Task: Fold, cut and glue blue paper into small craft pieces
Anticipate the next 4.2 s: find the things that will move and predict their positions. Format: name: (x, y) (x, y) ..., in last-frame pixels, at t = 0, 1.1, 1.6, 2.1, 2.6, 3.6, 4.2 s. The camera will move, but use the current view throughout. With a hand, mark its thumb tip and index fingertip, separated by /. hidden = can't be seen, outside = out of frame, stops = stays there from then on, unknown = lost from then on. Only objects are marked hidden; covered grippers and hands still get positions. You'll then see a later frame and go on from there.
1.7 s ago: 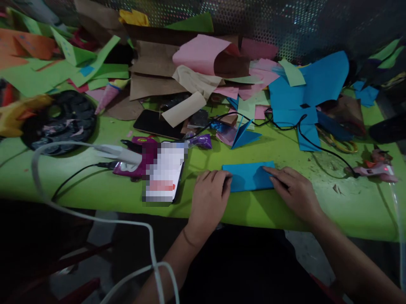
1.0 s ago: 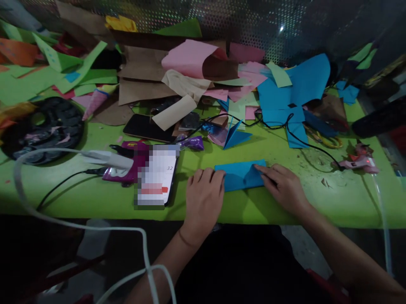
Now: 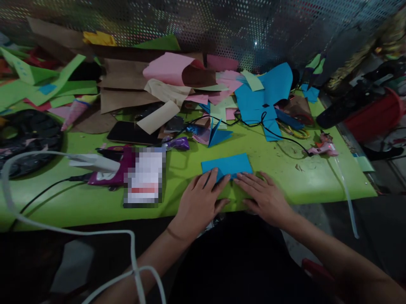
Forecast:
folded blue paper sheet: (227, 166) (226, 168) (234, 164) (233, 162) (220, 183) (231, 178) (236, 173)
left hand: (225, 198)/(226, 178) (213, 188)/(212, 165) (225, 176)/(230, 151) (218, 169)/(231, 156) (194, 196)/(214, 189) (227, 197)/(232, 187) (217, 191)/(226, 178)
right hand: (242, 199)/(232, 181) (241, 170)/(239, 146) (246, 167)/(237, 148) (251, 172)/(244, 162) (250, 188)/(238, 181) (257, 183)/(249, 186) (274, 177)/(256, 169)

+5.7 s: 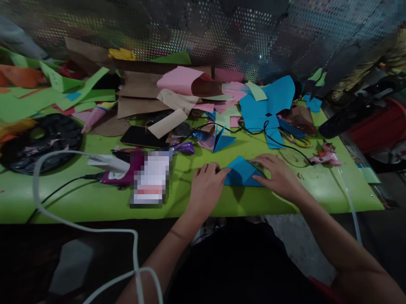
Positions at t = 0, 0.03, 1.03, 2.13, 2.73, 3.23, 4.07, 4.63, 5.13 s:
folded blue paper sheet: (243, 172) (243, 173) (245, 162) (262, 145) (258, 152) (258, 158) (258, 159) (253, 164) (250, 168)
left hand: (223, 177)/(229, 169) (223, 177)/(229, 169) (217, 128)/(221, 128) (255, 144)/(246, 154) (252, 146)/(247, 154) (252, 146)/(247, 154) (255, 147)/(251, 153) stops
right hand: (253, 175)/(250, 163) (250, 174)/(247, 160) (246, 161)/(251, 155) (260, 138)/(267, 135) (259, 137)/(263, 138) (258, 137)/(263, 142) (269, 130)/(274, 140) (263, 135)/(267, 143) (257, 139)/(262, 145)

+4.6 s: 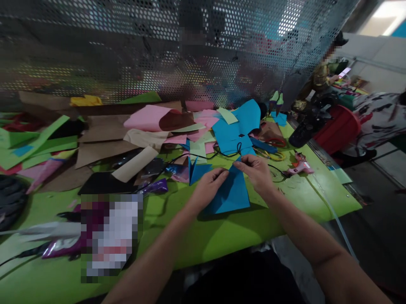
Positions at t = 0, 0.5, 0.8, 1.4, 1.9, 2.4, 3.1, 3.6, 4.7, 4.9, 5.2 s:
folded blue paper sheet: (231, 193) (228, 197) (232, 197) (234, 192) (235, 181) (238, 177) (223, 163) (220, 167) (230, 183) (232, 184) (233, 185)
left hand: (229, 171)/(229, 178) (227, 173)/(227, 177) (230, 176)/(228, 178) (232, 177)/(224, 183) (230, 174)/(221, 183) (229, 174)/(222, 182) (215, 163)/(210, 174) (216, 163)/(214, 172) (226, 174)/(219, 184) (228, 176)/(220, 185) (230, 177)/(221, 185)
right hand: (233, 162)/(240, 168) (230, 167)/(237, 171) (232, 164)/(239, 169) (232, 164)/(240, 169) (232, 164)/(239, 164) (236, 159)/(241, 159) (227, 170)/(242, 173) (226, 173)/(237, 175) (226, 171)/(233, 171) (231, 165)/(236, 166) (244, 153)/(247, 157)

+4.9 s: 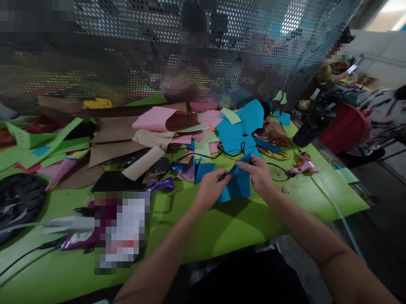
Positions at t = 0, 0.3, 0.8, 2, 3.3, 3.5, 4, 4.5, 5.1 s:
folded blue paper sheet: (236, 182) (238, 183) (237, 182) (239, 186) (228, 194) (235, 197) (229, 176) (236, 160) (237, 163)
left hand: (232, 175)/(224, 184) (234, 176)/(225, 184) (233, 174)/(222, 184) (230, 206)/(231, 177) (210, 204)/(210, 192) (223, 217)/(225, 195) (214, 186)/(215, 176) (216, 160)/(220, 158) (218, 158)/(222, 158)
right hand: (235, 164)/(240, 165) (248, 152)/(251, 156) (236, 165)/(240, 166) (240, 169)/(243, 168) (249, 201)/(245, 188) (254, 192)/(245, 178) (230, 182)/(231, 178) (225, 159)/(227, 155) (224, 163)/(225, 158)

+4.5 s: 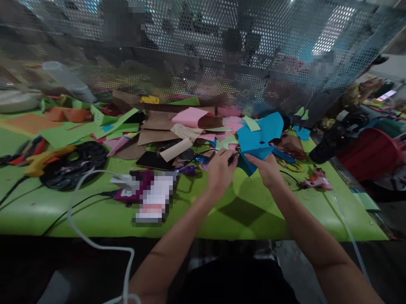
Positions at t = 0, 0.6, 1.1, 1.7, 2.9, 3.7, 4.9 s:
folded blue paper sheet: (252, 159) (252, 162) (251, 163) (250, 163) (251, 161) (251, 161) (242, 156)
left hand: (235, 156)/(239, 156) (236, 156)/(239, 157) (241, 162)/(242, 155) (239, 163)/(242, 155) (241, 163)/(241, 155) (242, 164)/(242, 157) (237, 157)/(234, 152)
right hand: (244, 155)/(245, 153) (242, 160)/(242, 157) (243, 159)/(244, 156) (239, 164)/(242, 164) (241, 162)/(242, 158) (240, 163)/(241, 158) (255, 159)/(250, 156)

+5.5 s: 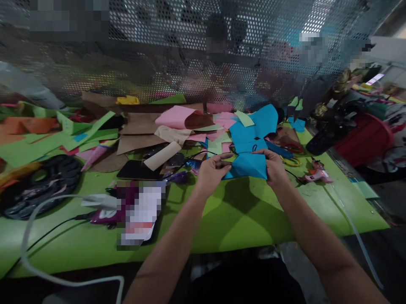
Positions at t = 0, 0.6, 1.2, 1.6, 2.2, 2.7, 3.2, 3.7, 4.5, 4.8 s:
folded blue paper sheet: (247, 166) (246, 171) (248, 172) (248, 165) (247, 166) (247, 165) (247, 167) (248, 170) (247, 172) (244, 176)
left hand: (235, 167)/(234, 156) (230, 169)/(238, 155) (233, 168)/(237, 160) (232, 165)/(228, 157) (229, 163)/(227, 158) (230, 162)/(227, 158) (223, 159)/(228, 160) (234, 164)/(228, 174) (236, 167)/(231, 177) (236, 168)/(232, 177)
right hand: (253, 159)/(251, 155) (245, 162)/(243, 156) (246, 160)/(248, 161) (253, 154)/(255, 154) (252, 155)/(254, 155) (253, 154)/(254, 155) (252, 156)/(253, 157) (250, 158)/(251, 158) (244, 163)/(242, 156) (242, 164)/(239, 164)

